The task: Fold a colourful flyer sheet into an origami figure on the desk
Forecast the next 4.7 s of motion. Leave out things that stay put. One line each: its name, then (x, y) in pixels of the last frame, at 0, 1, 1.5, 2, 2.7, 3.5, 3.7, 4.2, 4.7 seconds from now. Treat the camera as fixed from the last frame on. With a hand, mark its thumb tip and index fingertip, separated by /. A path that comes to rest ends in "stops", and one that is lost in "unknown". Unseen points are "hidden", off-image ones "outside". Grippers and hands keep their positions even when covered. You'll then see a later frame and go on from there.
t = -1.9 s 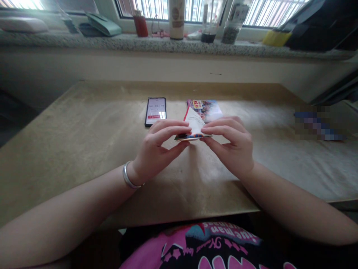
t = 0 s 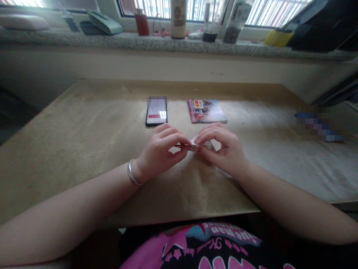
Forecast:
folded colourful flyer sheet: (194, 145) (195, 142) (193, 142) (193, 140) (193, 140) (192, 139) (192, 138) (192, 137) (195, 128)
left hand: (190, 146)/(191, 146) (193, 148)/(196, 143) (191, 147)/(190, 148) (190, 148)/(189, 149) (188, 147)/(185, 151) (186, 145)/(183, 149) (186, 145)/(183, 149) (187, 143)/(183, 148) (180, 136)/(181, 136)
right hand: (198, 146)/(198, 148) (197, 144)/(200, 146) (196, 147)/(197, 149) (196, 148)/(196, 152) (200, 147)/(198, 150) (202, 145)/(201, 146) (202, 144)/(201, 146) (201, 143)/(200, 144) (204, 140)/(202, 142)

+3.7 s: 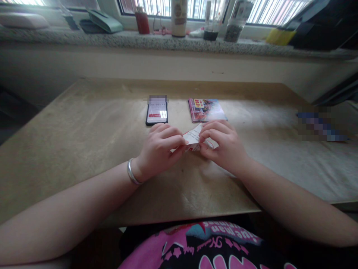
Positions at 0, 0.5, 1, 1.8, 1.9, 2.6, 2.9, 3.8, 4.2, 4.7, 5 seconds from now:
folded colourful flyer sheet: (193, 137) (193, 136) (196, 127) (196, 135) (195, 135) (195, 141) (192, 142) (190, 140) (190, 139) (190, 136) (190, 136)
left hand: (187, 144)/(184, 148) (188, 143)/(183, 147) (181, 135)/(181, 135) (181, 141)/(183, 147) (182, 143)/(183, 150) (186, 151)/(191, 143) (182, 148)/(181, 150) (189, 161)/(196, 154) (189, 161)/(197, 154) (188, 159)/(196, 152) (187, 157)/(197, 152)
right hand: (202, 143)/(202, 145) (202, 142)/(201, 143) (205, 139)/(203, 142) (207, 130)/(212, 110) (205, 131)/(206, 117) (208, 142)/(206, 145) (208, 145)/(201, 145) (206, 152)/(199, 152) (203, 148)/(199, 149) (204, 137)/(205, 139) (205, 135)/(206, 135)

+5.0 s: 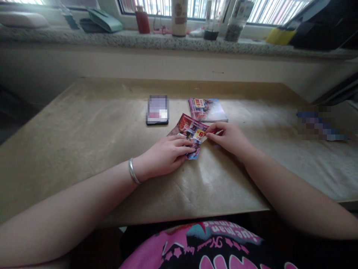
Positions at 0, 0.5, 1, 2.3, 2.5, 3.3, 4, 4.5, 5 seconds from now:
folded colourful flyer sheet: (191, 135) (192, 136) (192, 134) (190, 143) (190, 147) (190, 149) (189, 150) (188, 145) (185, 137)
left hand: (188, 157)/(197, 152) (187, 158)/(196, 155) (189, 160)/(198, 151) (191, 164)/(200, 135) (194, 174)/(198, 128) (192, 166)/(197, 128) (190, 158)/(194, 119) (188, 153)/(193, 118) (191, 150)/(188, 126)
right hand: (206, 135)/(206, 135) (206, 133)/(209, 125) (207, 130)/(209, 126) (202, 136)/(204, 136) (199, 139)/(201, 137) (197, 140)/(200, 138) (200, 143)/(198, 144) (201, 142)/(199, 142) (194, 144)/(192, 137)

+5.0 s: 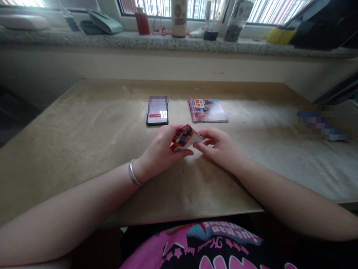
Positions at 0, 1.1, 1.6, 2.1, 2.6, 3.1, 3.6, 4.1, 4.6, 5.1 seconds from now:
folded colourful flyer sheet: (185, 138) (189, 139) (187, 137) (181, 144) (192, 142) (190, 137) (183, 147) (192, 140) (192, 138) (194, 136)
left hand: (190, 151)/(187, 127) (189, 143)/(197, 137) (187, 140)/(192, 128) (184, 135)/(188, 132) (192, 144)/(201, 138) (188, 142)/(195, 132) (185, 135)/(186, 134) (193, 143)/(196, 142) (194, 143)/(195, 142) (189, 139)/(187, 139)
right hand: (194, 145)/(192, 138) (193, 144)/(198, 138) (195, 139)/(197, 139) (196, 143)/(196, 145) (198, 144)/(201, 148) (199, 141)/(201, 144) (199, 142)/(197, 143) (199, 143)/(202, 146) (202, 142)/(205, 144) (201, 142)/(199, 142)

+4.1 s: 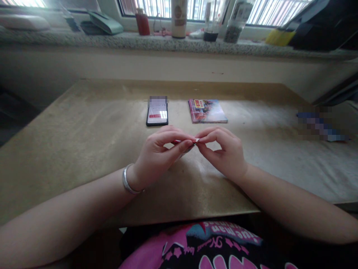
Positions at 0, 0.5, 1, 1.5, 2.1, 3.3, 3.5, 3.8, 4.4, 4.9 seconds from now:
folded colourful flyer sheet: (191, 141) (191, 140) (193, 137) (195, 139) (194, 137) (195, 139) (195, 140) (194, 138) (193, 140) (192, 134)
left hand: (193, 144)/(196, 144) (193, 144)/(194, 143) (188, 140)/(187, 140) (192, 146)/(191, 141) (191, 143)/(188, 144) (192, 142)/(187, 143) (194, 144)/(191, 144) (194, 143)/(191, 144) (195, 143)/(189, 143) (194, 130)/(187, 132)
right hand: (198, 144)/(201, 147) (201, 143)/(205, 145) (200, 143)/(199, 143) (202, 142)/(199, 145) (201, 143)/(200, 145) (201, 146)/(203, 147) (200, 145)/(201, 148) (197, 144)/(199, 146) (197, 143)/(197, 146) (197, 129)/(196, 131)

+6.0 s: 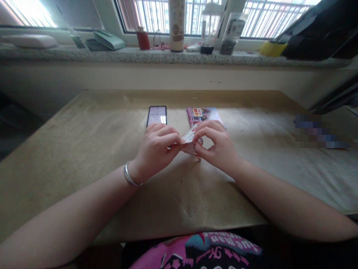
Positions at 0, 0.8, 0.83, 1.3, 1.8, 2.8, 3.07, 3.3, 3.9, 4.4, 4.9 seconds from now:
folded colourful flyer sheet: (189, 143) (190, 136) (190, 135) (189, 135) (189, 145) (190, 153) (190, 152) (190, 154) (189, 152) stops
left hand: (188, 143)/(181, 146) (186, 145)/(183, 145) (185, 143)/(183, 144) (179, 142)/(181, 145) (180, 156)/(179, 163) (186, 166)/(191, 163) (188, 167)/(193, 163) (190, 171)/(195, 169) (189, 173)/(192, 173) (188, 171)/(192, 172) (190, 171)/(190, 169)
right hand: (196, 143)/(196, 144) (198, 145)/(197, 147) (198, 144)/(198, 147) (206, 136)/(207, 131) (204, 146)/(203, 149) (205, 157)/(200, 157) (202, 157)/(197, 156) (203, 160)/(197, 160) (199, 158)/(196, 157) (199, 158)/(199, 161) (199, 156)/(201, 158)

